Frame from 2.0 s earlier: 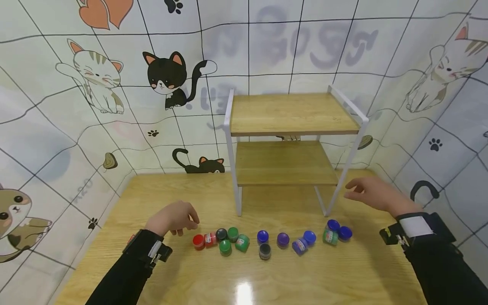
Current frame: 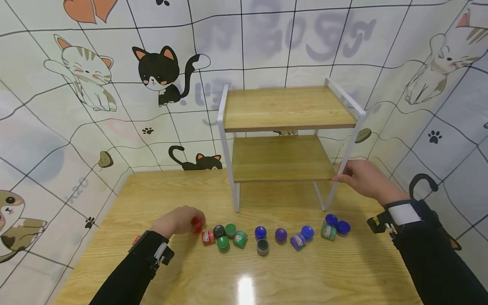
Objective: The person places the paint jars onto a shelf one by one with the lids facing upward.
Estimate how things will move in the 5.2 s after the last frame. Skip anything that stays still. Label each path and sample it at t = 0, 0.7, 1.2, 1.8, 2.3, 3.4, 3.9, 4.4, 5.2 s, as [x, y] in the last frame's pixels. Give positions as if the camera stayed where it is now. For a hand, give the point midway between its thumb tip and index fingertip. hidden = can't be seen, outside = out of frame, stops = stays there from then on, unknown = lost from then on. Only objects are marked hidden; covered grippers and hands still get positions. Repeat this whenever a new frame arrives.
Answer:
red paint jar: [197, 225] [200, 220] [204, 219] [205, 218] [207, 211] [235, 207] [248, 184] [248, 157] [241, 113]
left hand: [200, 228] [205, 220] [208, 217] [209, 215] [213, 209] [243, 208] [257, 185] [259, 156] [252, 111]

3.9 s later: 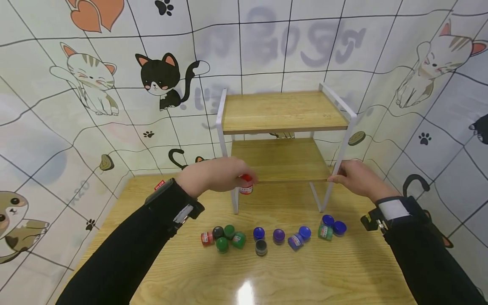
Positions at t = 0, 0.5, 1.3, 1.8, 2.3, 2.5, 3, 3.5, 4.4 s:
red paint jar: [246, 184] [246, 157] [239, 116] [234, 112] stops
left hand: [255, 185] [256, 156] [249, 114] [241, 107] [238, 111] [238, 111] [243, 103] [252, 117] [254, 196]

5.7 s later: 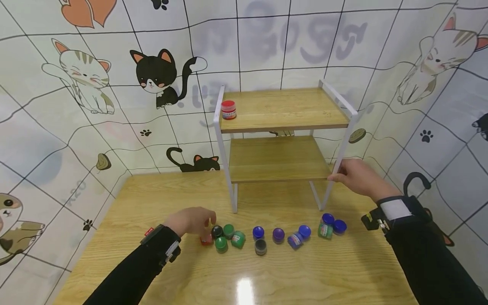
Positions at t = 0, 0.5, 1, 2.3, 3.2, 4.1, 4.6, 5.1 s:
red paint jar: [207, 238] hidden hidden [206, 225] [209, 220] [217, 217] [220, 211] [229, 206]
left hand: [215, 233] [217, 239] [210, 239] [211, 229] [213, 221] [223, 217] [227, 210] [234, 206]

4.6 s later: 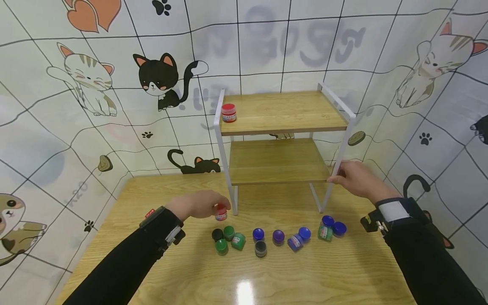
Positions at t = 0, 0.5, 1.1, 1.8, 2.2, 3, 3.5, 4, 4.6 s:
red paint jar: [220, 212] [229, 207] [239, 189] [253, 150] [252, 123] [245, 114] stops
left hand: [227, 212] [234, 207] [245, 188] [260, 150] [257, 121] [247, 111] [250, 114] [252, 108] [273, 150]

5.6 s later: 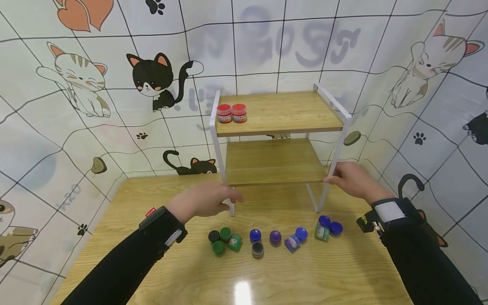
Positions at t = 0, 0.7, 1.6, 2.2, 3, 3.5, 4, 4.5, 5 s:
black paint jar: [213, 236] [213, 236] [215, 228] [213, 227] [214, 227] [215, 228] [216, 228] [216, 225] [220, 223]
left hand: [238, 207] [214, 231] [221, 234] [218, 233] [220, 232] [220, 230] [221, 230] [221, 225] [224, 221]

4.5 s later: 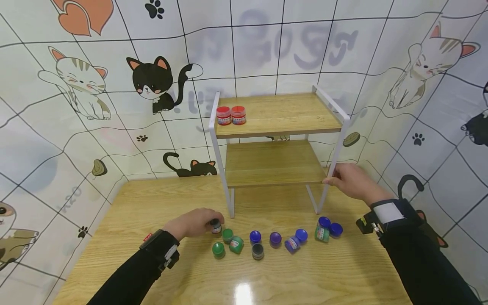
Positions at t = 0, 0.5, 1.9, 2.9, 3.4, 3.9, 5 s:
black paint jar: [216, 226] [219, 224] [246, 198] [262, 143] [258, 117] [253, 113] [253, 113]
left hand: [221, 226] [224, 223] [251, 200] [270, 144] [265, 116] [261, 113] [260, 110]

